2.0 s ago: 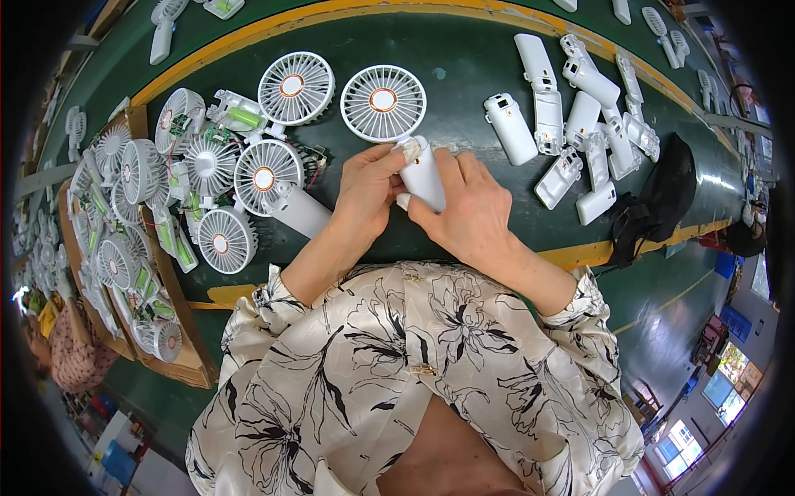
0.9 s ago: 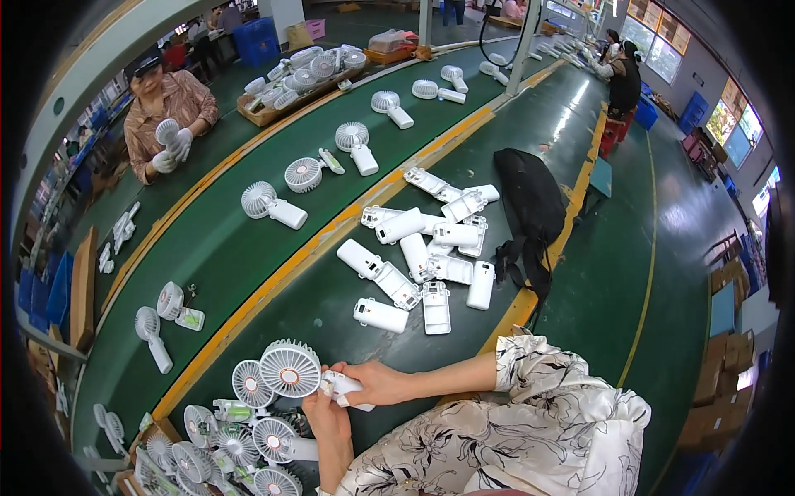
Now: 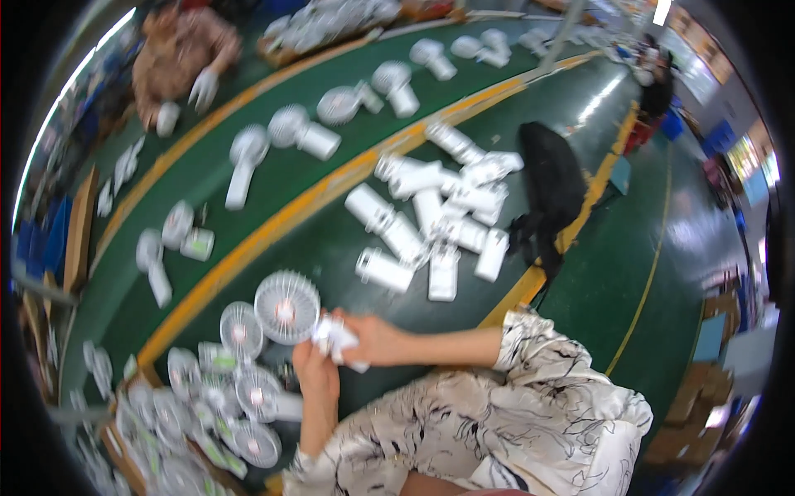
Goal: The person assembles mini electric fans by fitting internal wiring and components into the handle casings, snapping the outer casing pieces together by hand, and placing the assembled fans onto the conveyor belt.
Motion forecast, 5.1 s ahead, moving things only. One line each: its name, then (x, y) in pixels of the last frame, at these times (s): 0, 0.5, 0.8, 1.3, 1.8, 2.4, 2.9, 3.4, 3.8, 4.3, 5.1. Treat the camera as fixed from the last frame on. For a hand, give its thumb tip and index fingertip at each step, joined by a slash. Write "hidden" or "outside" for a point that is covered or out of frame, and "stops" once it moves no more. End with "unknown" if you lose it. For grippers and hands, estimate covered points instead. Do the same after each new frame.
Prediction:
white handheld fan with closed handle: (308, 321) (320, 307) (322, 281) (169, 262) (157, 262) stops
open white fan with green battery: (185, 231) (185, 231) (185, 231) (185, 231) (185, 231) (185, 231) (185, 231) (244, 164) (186, 195) (129, 455) hidden
white fan with wired battery handle: (345, 103) (345, 103) (345, 103) (345, 103) (345, 103) (345, 103) (345, 103) (388, 54) (244, 181) (252, 334) (306, 331)
left hand: (327, 342)/(321, 316) (336, 332)/(334, 308) (315, 321)/(324, 306) (352, 322)/(352, 313) (350, 326)/(350, 317) (336, 335)/(340, 322) (247, 236)/(245, 238) (259, 171)/(240, 178) (146, 179)/(142, 181) (108, 450)/(108, 446) unknown
right hand: (339, 353)/(335, 329) (348, 345)/(345, 328) (346, 314)/(347, 302) (189, 284)/(187, 263) (195, 218)/(194, 197) (376, 96)/(384, 82) (425, 75)/(429, 68) (412, 43)/(406, 40) (337, 26)/(326, 26) (320, 288)/(278, 286) (343, 271)/(327, 247)

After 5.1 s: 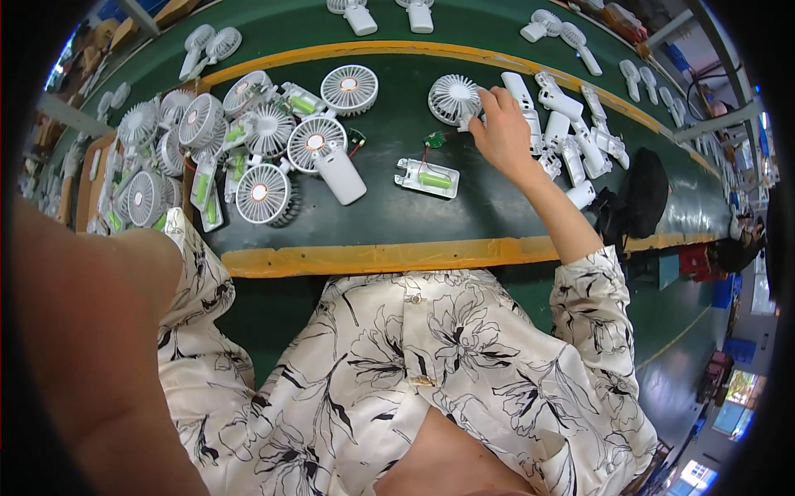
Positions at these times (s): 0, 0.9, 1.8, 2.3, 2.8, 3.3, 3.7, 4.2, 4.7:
white fan with wired battery handle: (448, 114) (433, 130) (449, 144) (463, 155) (427, 175) (413, 168) (425, 171) (428, 182) (426, 168)
left hand: (110, 193)/(97, 105) (416, 201)/(398, 210) (439, 184)/(443, 178) (429, 179)/(425, 177) (435, 203)/(440, 181) (426, 165)/(433, 165) (427, 172)/(437, 172) (432, 187)/(441, 188) (422, 159)/(437, 161)
right hand: (478, 119)/(483, 93) (433, 122)/(463, 90) (506, 108)/(471, 102) (510, 127)/(485, 110) (460, 141)/(452, 129) (456, 145)/(457, 126) (448, 174)/(450, 158) (448, 174)/(443, 164) (450, 191)/(450, 185)

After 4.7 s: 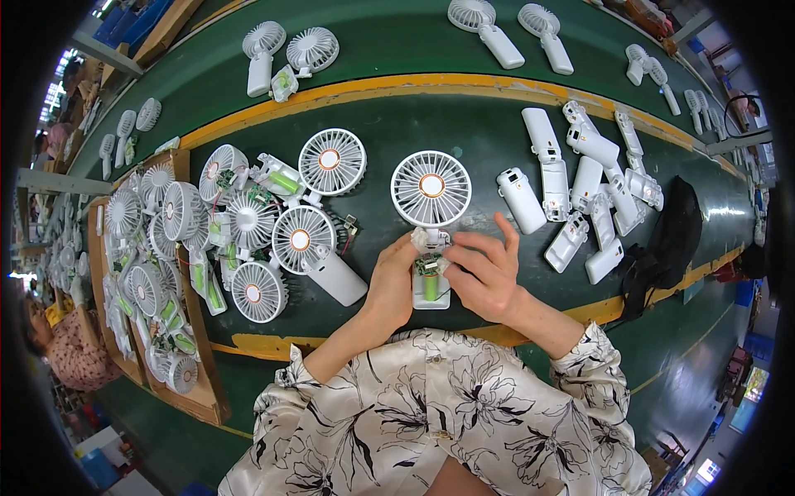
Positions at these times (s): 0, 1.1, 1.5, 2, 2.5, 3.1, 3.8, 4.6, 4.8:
white fan with wired battery handle: (431, 218) (423, 212) (426, 222) (429, 222) (430, 224) (431, 224) (433, 227) (397, 207) (399, 211)
left hand: (420, 234)/(439, 230) (416, 230)/(434, 223) (417, 231)/(438, 232) (415, 232)/(435, 233) (415, 233)/(437, 233) (423, 236)/(439, 239) (432, 251)/(443, 246) (409, 231)/(418, 217) (409, 235)/(419, 222)
right hand: (454, 274)/(454, 270) (449, 260)/(448, 249) (462, 244)/(461, 236) (462, 251)/(457, 242) (462, 248)/(457, 238) (462, 258)/(458, 247) (459, 263)/(460, 254) (456, 291)/(447, 257) (448, 300)/(436, 273)

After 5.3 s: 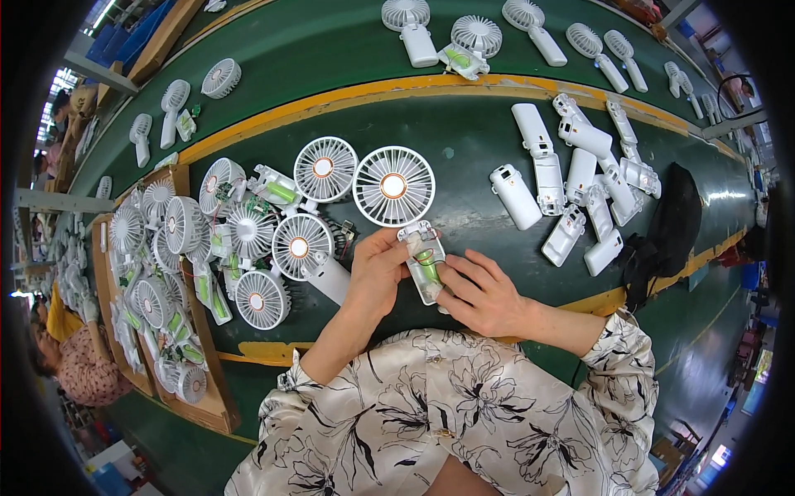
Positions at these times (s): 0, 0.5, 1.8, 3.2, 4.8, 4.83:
white fan with wired battery handle: (404, 215) (412, 223) (424, 225) (417, 227) (404, 222) (404, 223)
white plastic handle cover: (515, 196) (515, 196) (515, 196) (488, 220) (442, 265) (442, 266)
left hand: (413, 238)/(424, 228) (415, 243)/(428, 234) (427, 252)/(436, 240) (432, 253)/(444, 247) (434, 241)/(445, 236) (433, 240)/(444, 233)
right hand: (454, 305)/(443, 289) (460, 311)/(453, 304) (471, 278)/(460, 255) (498, 243)/(509, 207) (452, 284)/(466, 258) (453, 283)/(466, 262)

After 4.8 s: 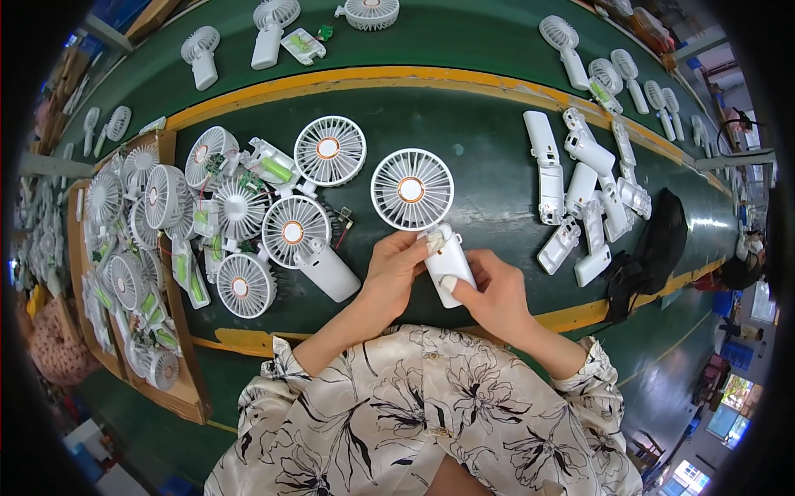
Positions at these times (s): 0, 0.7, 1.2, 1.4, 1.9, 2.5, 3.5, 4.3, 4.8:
white fan with wired battery handle: (422, 219) (431, 215) (552, 28) (580, 38) stops
white plastic handle cover: (450, 267) (454, 268) (622, 50) (667, 124) stops
open white fan with green battery: (605, 84) (605, 84) (605, 84) (605, 84) (624, 97) (647, 95) (471, 155) (450, 175) (499, 155)
open white fan with green battery: (350, 21) (350, 21) (350, 21) (350, 21) (350, 21) (439, 18) (82, 201) hidden hidden
left hand: (435, 237)/(446, 231) (444, 255)/(451, 232) (429, 256)/(435, 237) (404, 248)/(409, 230) (427, 252)/(431, 227) (389, 54)/(400, 33) (37, 215)/(44, 194) (76, 218)/(72, 205) (417, 239)/(420, 222)
right hand: (451, 282)/(464, 262) (442, 276)/(440, 265) (520, 69)/(537, 61) (532, 45)/(553, 41) (621, 96)/(641, 109) (649, 102)/(643, 102) (482, 171)/(499, 131) (476, 154)/(505, 116) (532, 139)/(507, 122)

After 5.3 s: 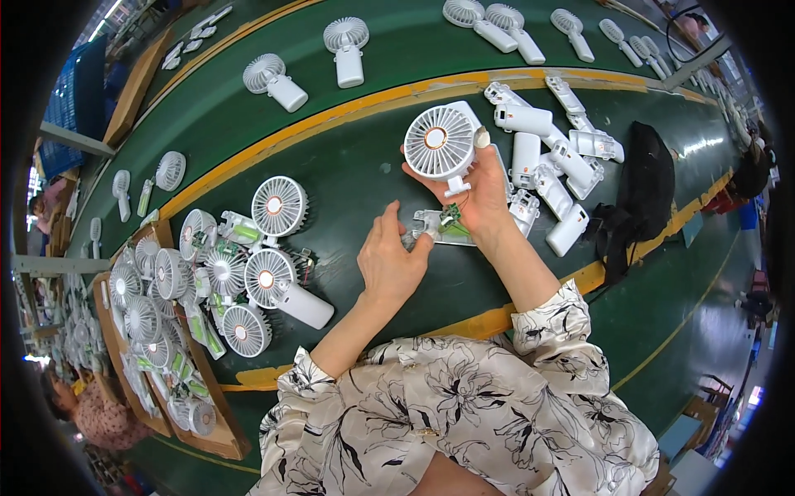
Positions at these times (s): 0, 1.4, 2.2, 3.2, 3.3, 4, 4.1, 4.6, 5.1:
open white fan with green battery: (443, 167) (383, 222) (375, 225) (349, 211) (348, 212) (347, 219) (350, 220) (390, 242) (392, 246)
left hand: (426, 239)/(395, 206) (382, 264)/(391, 245) (377, 250)/(386, 243) (355, 239)/(362, 232) (355, 239)/(362, 232) (347, 234)/(362, 232) (348, 235)/(367, 234) (381, 254)/(400, 255) (386, 259)/(404, 260)
right hand: (485, 131)/(442, 126) (401, 198)/(394, 180) (392, 205)/(383, 188) (377, 245)/(381, 223) (380, 243)/(383, 221) (413, 231)/(409, 217) (418, 250)/(409, 235) (398, 270)/(392, 255) (405, 265)/(396, 258)

